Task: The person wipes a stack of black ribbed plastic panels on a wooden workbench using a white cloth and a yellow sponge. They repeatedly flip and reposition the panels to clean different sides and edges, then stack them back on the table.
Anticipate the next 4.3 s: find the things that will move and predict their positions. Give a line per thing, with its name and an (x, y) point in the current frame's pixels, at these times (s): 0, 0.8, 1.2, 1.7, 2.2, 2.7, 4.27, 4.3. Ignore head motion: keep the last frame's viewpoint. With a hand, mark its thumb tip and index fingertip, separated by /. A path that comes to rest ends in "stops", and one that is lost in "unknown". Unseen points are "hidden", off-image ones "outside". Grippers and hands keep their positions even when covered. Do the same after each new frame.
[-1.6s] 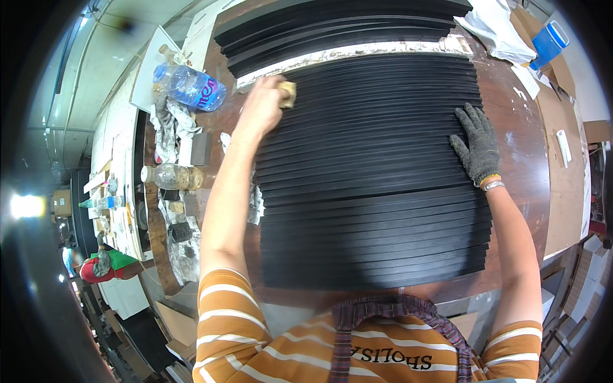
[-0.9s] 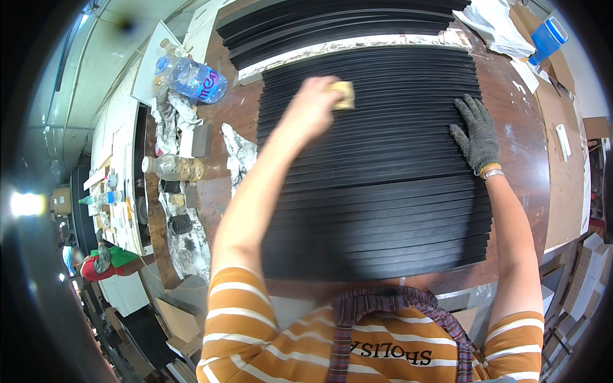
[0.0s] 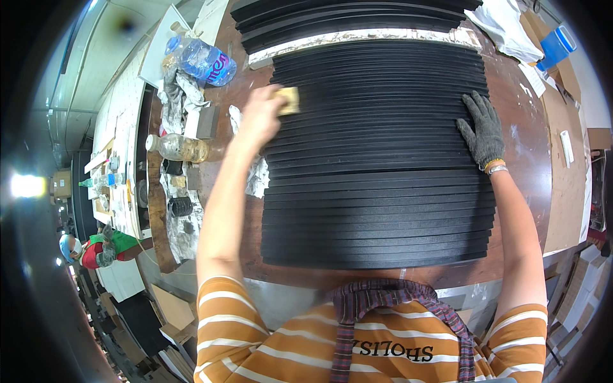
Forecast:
yellow sponge: (288, 101) (402, 88) (222, 150) (193, 236) stops
stained white cloth: (256, 174) (256, 174) (256, 174) (256, 174) (252, 155) (324, 140) (301, 207) (301, 206)
left hand: (270, 115)/(284, 102) (382, 95)/(395, 89) (222, 166)/(214, 152) (199, 235)/(191, 236) (260, 151)/(254, 133) (324, 164)/(327, 155) (295, 183)/(290, 159) (289, 183)/(284, 161)

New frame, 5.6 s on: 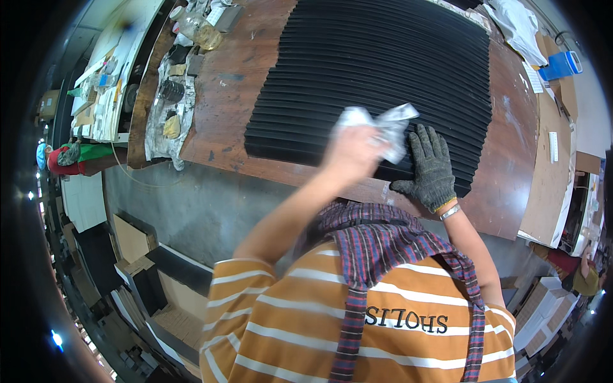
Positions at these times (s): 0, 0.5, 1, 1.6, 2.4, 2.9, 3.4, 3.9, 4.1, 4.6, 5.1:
stained white cloth: (381, 129) (336, 140) (255, 133) (326, 139) (318, 127) (237, 136) (230, 144) (334, 124) (398, 129) (425, 136) (281, 111)
single black panel strip: hidden hidden hidden (359, 168) (370, 158) (359, 154) (356, 147) (367, 139) (360, 141) stops
left hand: (369, 155)/(381, 146) (325, 162)/(324, 157) (274, 147)/(264, 140) (337, 168)/(341, 156) (327, 157)/(333, 152) (250, 142)/(244, 129) (238, 142)/(236, 134) (329, 155)/(342, 148) (400, 161)/(409, 159) (431, 173)/(440, 172) (285, 144)/(291, 134)
right hand: (395, 185)/(413, 134) (395, 185)/(415, 132) (396, 184)/(415, 131) (396, 175)/(413, 131) (410, 155)/(429, 135) (445, 183)/(471, 185) (448, 184)/(470, 183) (458, 164)/(478, 158) (458, 162)/(473, 158) (459, 163)/(471, 161) (461, 164)/(476, 159)

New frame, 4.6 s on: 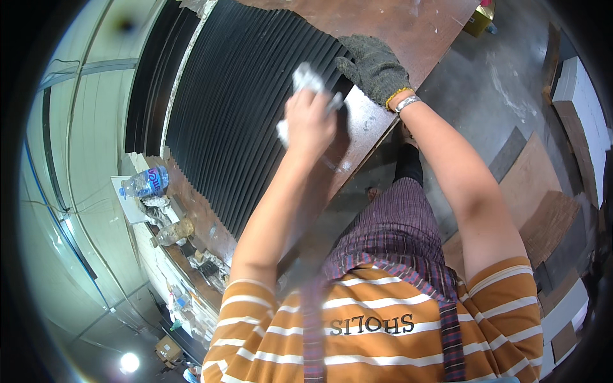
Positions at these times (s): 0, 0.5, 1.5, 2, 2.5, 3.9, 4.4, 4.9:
stained white cloth: (308, 91) (248, 214) (248, 224) (245, 243) (268, 259) (269, 273) (252, 238) (253, 93)
single black panel strip: (314, 148) (314, 148) (314, 148) (314, 148) (319, 152) (319, 171) (305, 156) (319, 135)
left hand: (333, 104)/(332, 96) (268, 225)/(260, 218) (266, 237)/(258, 236) (265, 242)/(259, 241) (269, 247)/(261, 246) (271, 265)/(265, 262) (252, 228)/(245, 224) (280, 99)/(269, 95)
right hand: (338, 62)/(345, 42) (343, 57)/(346, 34) (351, 29)/(358, 15) (359, 24)/(362, 13) (379, 52)/(386, 39) (337, 170)/(314, 150) (317, 153)/(301, 146) (366, 92)/(346, 38)

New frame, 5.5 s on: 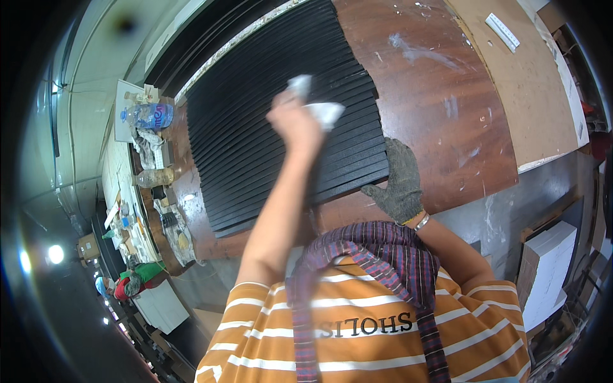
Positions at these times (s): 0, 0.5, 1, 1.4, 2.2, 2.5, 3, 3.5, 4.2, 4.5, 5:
stained white cloth: (314, 105) (366, 78) (242, 127) (174, 193) (183, 208) (183, 208) (183, 208) (183, 208) (183, 208) (183, 208) (184, 200)
stack of black panels: (278, 163) (286, 161) (296, 164) (291, 168) (295, 174) (291, 164) (286, 170) (287, 189) (284, 183) (283, 184) (266, 186)
left hand: (297, 104)/(298, 96) (359, 103)/(377, 85) (241, 151)/(247, 137) (193, 189)/(185, 182) (225, 179)/(212, 170) (210, 164)/(194, 163) (199, 172)/(195, 169) (221, 221)/(216, 215) (224, 209)/(217, 203) (224, 211)/(218, 204) (193, 204)/(186, 200)
right hand: (365, 187)/(386, 142) (375, 100)/(384, 76) (353, 84)/(362, 54) (358, 79)/(370, 54) (374, 91)/(384, 72) (370, 74)/(384, 51) (381, 72)/(394, 57) (395, 159)/(407, 127) (398, 140)/(409, 114) (392, 147)/(404, 114) (326, 211)/(306, 162)

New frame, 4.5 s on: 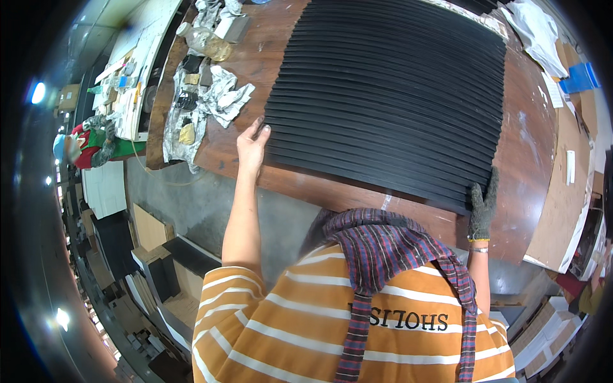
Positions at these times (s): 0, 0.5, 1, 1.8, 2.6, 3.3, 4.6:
stained white cloth: (227, 98) (230, 88) (230, 141) (250, 147) (292, 76) (375, 85) (420, 38)
left hand: (269, 128)/(263, 116) (231, 98)/(225, 90) (233, 139)/(234, 134) (260, 157)/(258, 150) (283, 79)/(286, 60) (357, 88)/(367, 82) (317, 50)/(315, 29)
right hand: (473, 184)/(494, 168) (400, 200)/(416, 147) (399, 198)/(416, 145) (398, 192)/(416, 139) (428, 125)/(450, 95) (430, 113)/(451, 88) (435, 54)/(428, 33)

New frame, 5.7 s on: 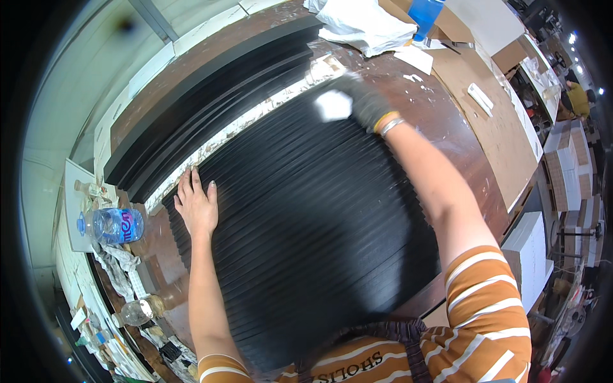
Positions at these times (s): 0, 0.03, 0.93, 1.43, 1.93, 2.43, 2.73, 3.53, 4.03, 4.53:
yellow sponge: (196, 373) (196, 373) (196, 373) (196, 373) (196, 373) (186, 357) (258, 345) (360, 91) (370, 86) (368, 101)
stained white cloth: (334, 104) (348, 95) (356, 122) (271, 215) stops
left hand: (211, 185)/(193, 169) (211, 185)/(193, 169) (209, 182)/(192, 167) (211, 181)/(192, 167) (189, 323)/(177, 320) (189, 367)/(186, 357) (243, 336)/(262, 336) (269, 234)/(268, 212) (265, 237)/(265, 215) unknown
right hand: (349, 102)/(335, 89) (361, 92)/(349, 80) (364, 117)/(355, 103) (276, 229)/(249, 213) (357, 260)/(343, 216) (303, 344)/(286, 333) (274, 365)/(254, 347) (364, 97)/(359, 83) (367, 94)/(358, 84) (371, 103)/(365, 89)

